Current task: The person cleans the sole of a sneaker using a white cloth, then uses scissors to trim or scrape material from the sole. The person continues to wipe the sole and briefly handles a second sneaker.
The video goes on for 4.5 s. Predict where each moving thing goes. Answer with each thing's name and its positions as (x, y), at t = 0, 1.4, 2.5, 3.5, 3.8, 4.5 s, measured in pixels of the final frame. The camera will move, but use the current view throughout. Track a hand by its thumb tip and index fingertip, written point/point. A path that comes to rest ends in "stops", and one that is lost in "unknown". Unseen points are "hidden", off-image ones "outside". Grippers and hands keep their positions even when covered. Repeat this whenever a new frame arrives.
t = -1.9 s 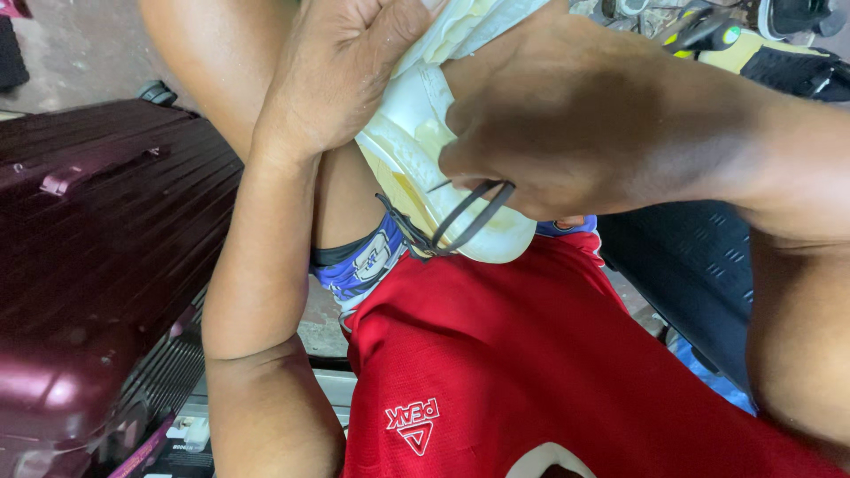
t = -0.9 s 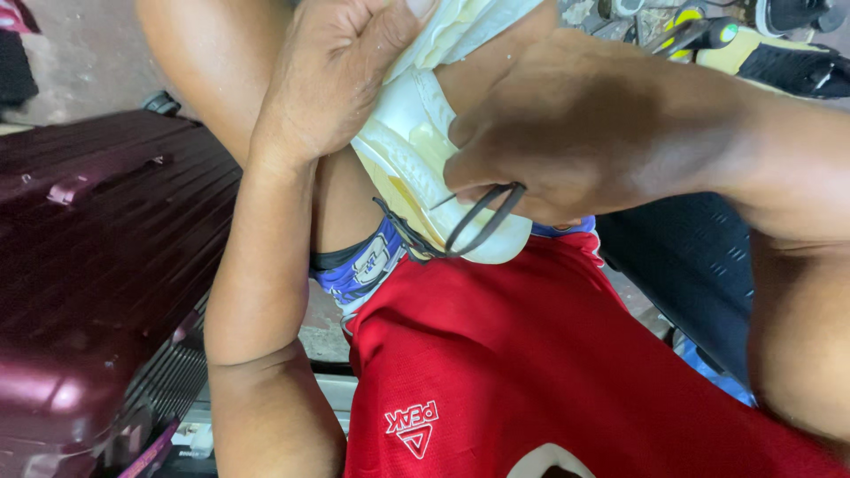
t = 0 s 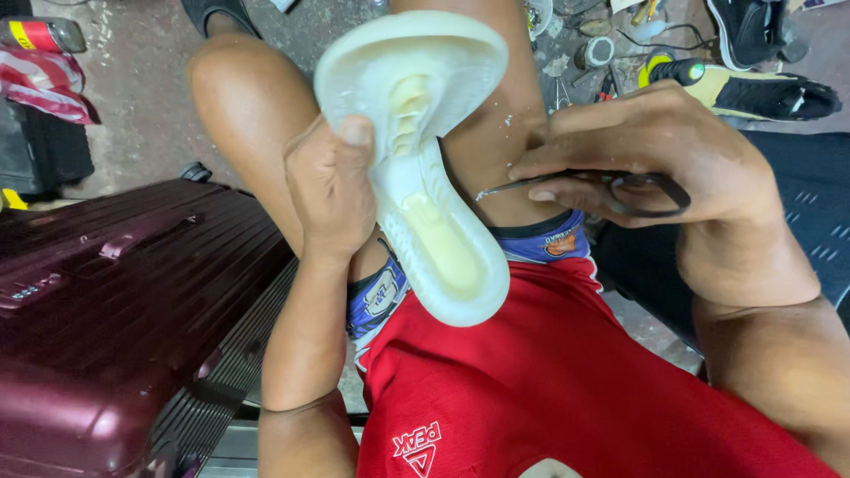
yellow sneaker with peeling sole: (422, 179) (373, 194) (362, 191) (378, 191) stops
black metal scissors: (598, 186) (447, 171) (470, 203) (461, 216) (454, 219) (473, 235)
left hand: (361, 117)/(373, 120) (290, 162)/(219, 173) (220, 171)/(285, 104) (332, 130)/(371, 137) (344, 122)/(374, 139) (327, 134)/(361, 134)
right hand: (574, 198)/(533, 168) (445, 189)/(416, 170) (500, 218)/(450, 184) (503, 224)/(445, 183) (489, 227)/(445, 180) (501, 236)/(464, 204)

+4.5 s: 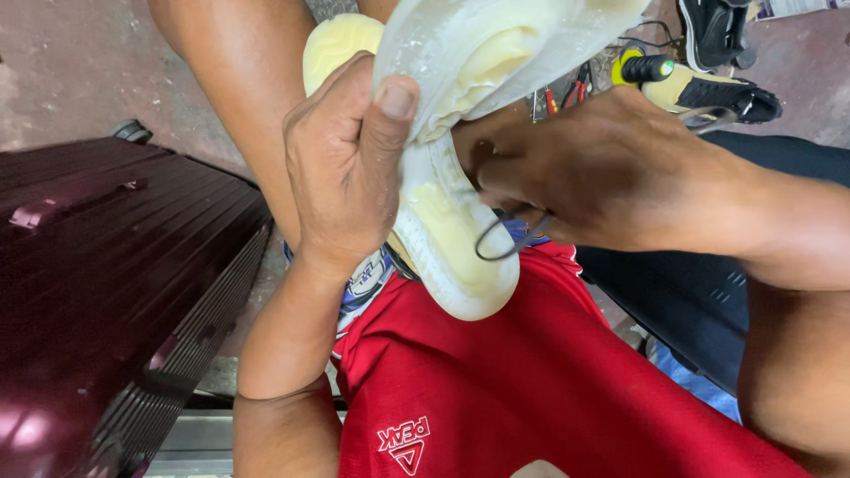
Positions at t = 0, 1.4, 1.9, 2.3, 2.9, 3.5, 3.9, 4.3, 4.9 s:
yellow sneaker with peeling sole: (436, 166) (372, 187) (371, 179) (362, 161) (330, 142) (326, 59) (356, 60) (348, 47) (432, 3)
black metal scissors: (507, 223) (643, 136) (579, 74) (566, 129) hidden hidden hidden hidden hidden
left hand: (393, 93)/(410, 99) (308, 158)/(292, 138) (363, 199)/(314, 157) (375, 208)/(333, 169) (334, 182)/(306, 159) (308, 100)/(299, 79) (325, 67)/(328, 63) (331, 39)/(312, 20) (393, 15)/outside
right hand: (538, 227)/(500, 189) (577, 153)/(568, 142) (582, 57)/(574, 62) (564, 104)/(566, 107) (569, 117)/(575, 116) (529, 95)/(523, 76) (655, 82)/outside (613, 38)/outside (461, 112)/outside

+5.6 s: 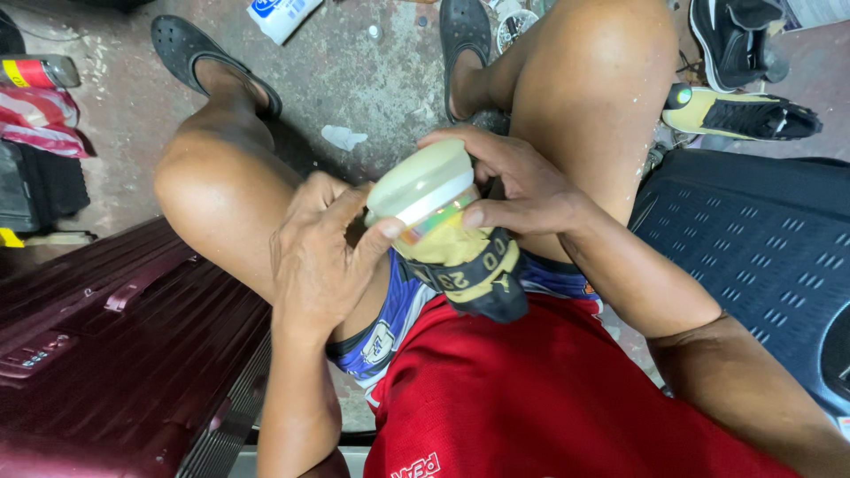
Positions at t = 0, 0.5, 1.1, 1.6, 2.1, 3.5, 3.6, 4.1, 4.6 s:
yellow sneaker with peeling sole: (449, 223) (443, 213) (389, 214) (397, 227) (402, 221) (313, 120) (336, 126) (379, 88) (395, 133)
left hand: (402, 220)/(370, 182) (424, 224)/(386, 173) (349, 158)/(372, 127) (385, 203)/(392, 137) (353, 198)/(362, 118) (282, 82)/(300, 45) (310, 74)/(334, 49) (377, 93)/(380, 98) (417, 137)/(417, 113)
right hand: (465, 227)/(427, 141) (485, 209)/(421, 133) (466, 163)/(417, 101) (496, 192)/(439, 90) (496, 193)/(446, 115) (624, 137)/(646, 63) (640, 97)/(648, 54) (518, 156)/(530, 141) (498, 145)/(510, 128)

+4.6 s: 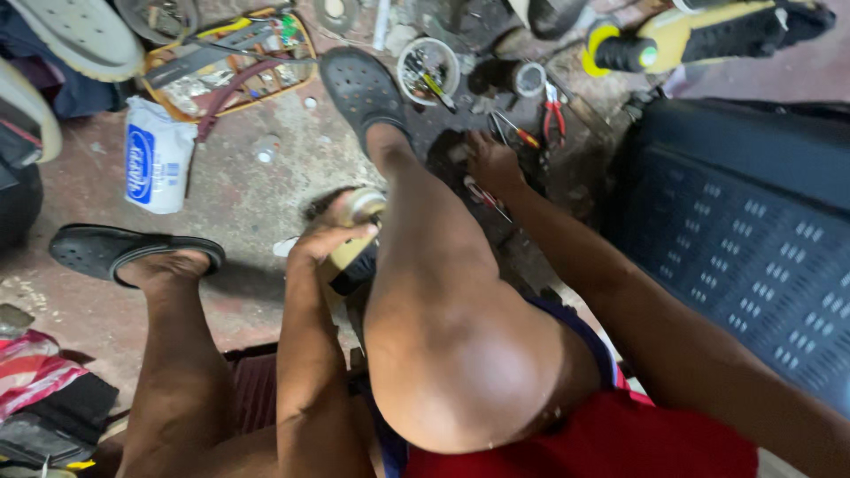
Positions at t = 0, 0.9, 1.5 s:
yellow sneaker with peeling sole: (353, 239) (317, 238) (317, 238)
small white cloth wad: (460, 151) (414, 135) (410, 126)
left hand: (375, 233)/(363, 189) (390, 134)/(380, 114) (410, 131)/(407, 117)
right hand: (462, 158)/(465, 134) (425, 136)/(429, 133) (434, 126)/(432, 127)

